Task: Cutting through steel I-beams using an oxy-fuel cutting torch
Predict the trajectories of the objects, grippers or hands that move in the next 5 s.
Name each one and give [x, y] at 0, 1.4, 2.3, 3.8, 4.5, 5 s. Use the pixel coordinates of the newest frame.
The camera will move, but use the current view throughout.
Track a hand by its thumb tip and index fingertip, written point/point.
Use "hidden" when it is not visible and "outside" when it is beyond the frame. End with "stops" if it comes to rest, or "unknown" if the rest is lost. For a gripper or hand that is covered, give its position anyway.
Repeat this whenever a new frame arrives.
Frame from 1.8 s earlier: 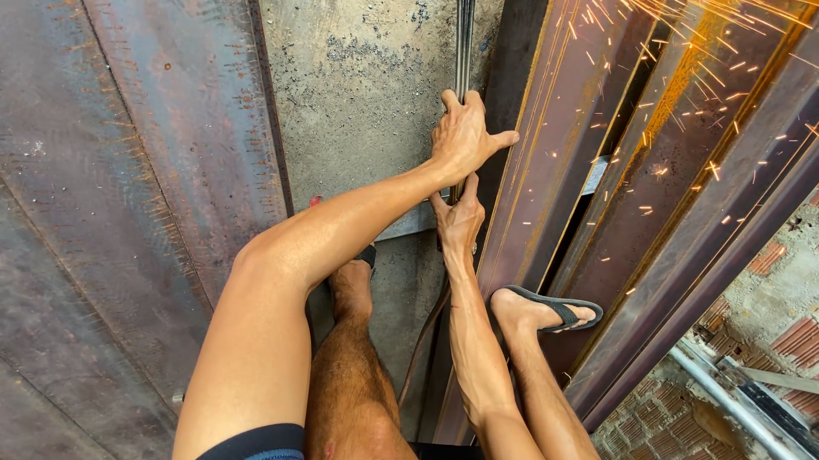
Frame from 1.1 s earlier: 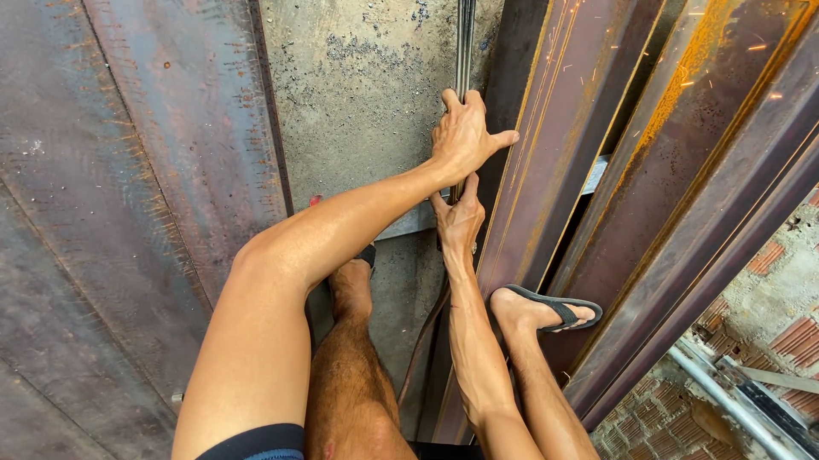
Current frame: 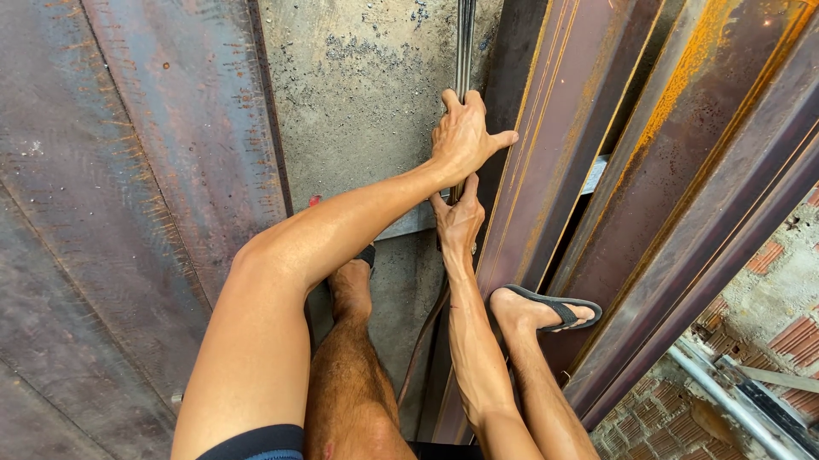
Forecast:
oxy-fuel cutting torch with hose: [462, 96] [463, 96] [450, 113] [526, 218] [453, 151] [447, 145]
left hand: [518, 139]/[481, 116] [519, 139]/[481, 117] [518, 159]/[476, 132] [460, 210]/[468, 216] [540, 140]/[543, 172] [545, 144]/[547, 174]
right hand: [433, 188]/[466, 172] [434, 188]/[467, 172] [430, 226]/[470, 186] [477, 299]/[529, 261] [426, 237]/[470, 195] [420, 231]/[462, 188]

